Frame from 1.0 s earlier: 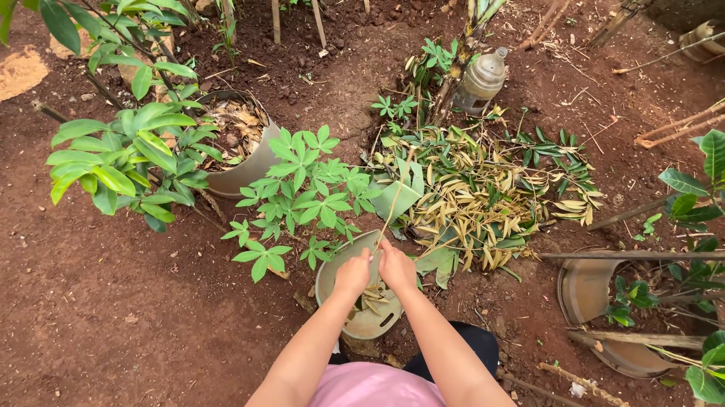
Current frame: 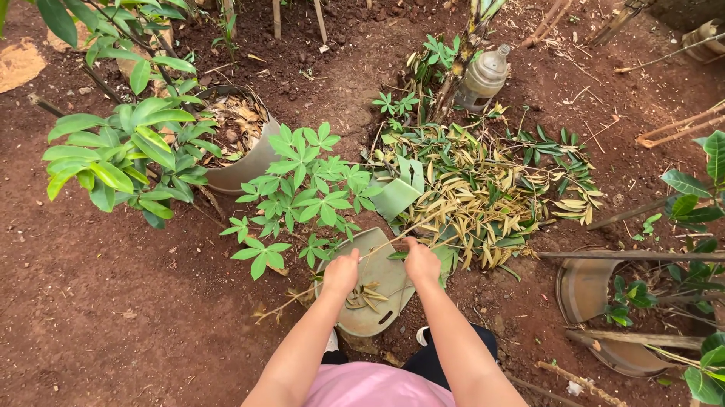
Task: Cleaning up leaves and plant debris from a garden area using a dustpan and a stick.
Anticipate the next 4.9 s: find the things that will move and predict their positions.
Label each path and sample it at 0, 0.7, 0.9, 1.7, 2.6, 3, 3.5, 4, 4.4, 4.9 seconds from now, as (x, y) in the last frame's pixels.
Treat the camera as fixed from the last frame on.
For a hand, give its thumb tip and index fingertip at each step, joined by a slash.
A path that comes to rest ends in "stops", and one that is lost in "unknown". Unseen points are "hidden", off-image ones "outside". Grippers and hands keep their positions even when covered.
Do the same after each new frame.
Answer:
thin branch with yellowed leaves: (356, 261) (340, 264) (340, 263) (327, 263) (345, 256) (350, 257) (352, 260) (345, 264) (338, 261) (339, 262)
left hand: (352, 263)/(354, 258) (338, 265)/(335, 261) (333, 266)/(331, 262) (319, 269)/(317, 265) (346, 264)/(344, 251) (354, 257)/(350, 259) (356, 259)/(351, 263) (359, 258)/(354, 259) (344, 262)/(342, 260) (335, 268)/(340, 262)
right hand: (414, 256)/(406, 240) (454, 241)/(456, 242) (453, 243)/(458, 244) (446, 236)/(452, 237) (406, 244)/(409, 248) (406, 251)/(416, 240) (407, 237)/(407, 240) (420, 247)/(412, 239) (417, 254)/(409, 252) (403, 246)/(415, 257)

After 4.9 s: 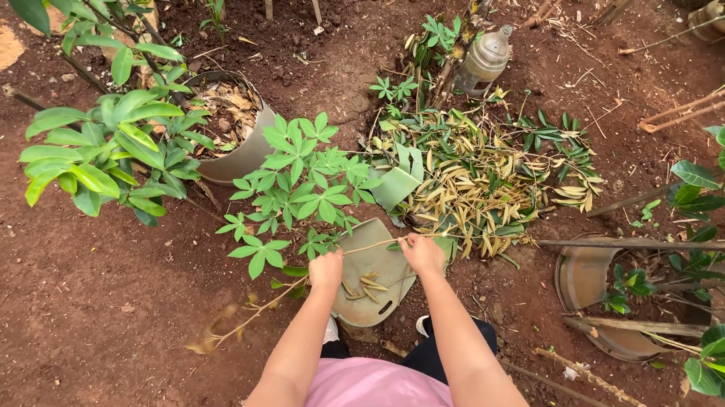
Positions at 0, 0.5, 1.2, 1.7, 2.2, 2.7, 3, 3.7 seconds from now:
thin branch with yellowed leaves: (335, 257) (335, 255) (311, 266) (339, 256) (353, 256) (357, 257) (357, 256) (350, 250)
left hand: (332, 262)/(336, 255) (335, 259)/(338, 252) (307, 268)/(304, 268) (336, 263)/(337, 260) (354, 263)/(354, 251) (357, 264)/(359, 251) (355, 265)/(357, 253) (352, 255)/(353, 244)
right hand: (400, 239)/(413, 250) (404, 238)/(407, 242) (425, 243)/(422, 252) (376, 254)/(378, 257) (361, 256)/(361, 254) (366, 254)/(367, 254) (381, 253)/(373, 251) (385, 252)/(384, 250)

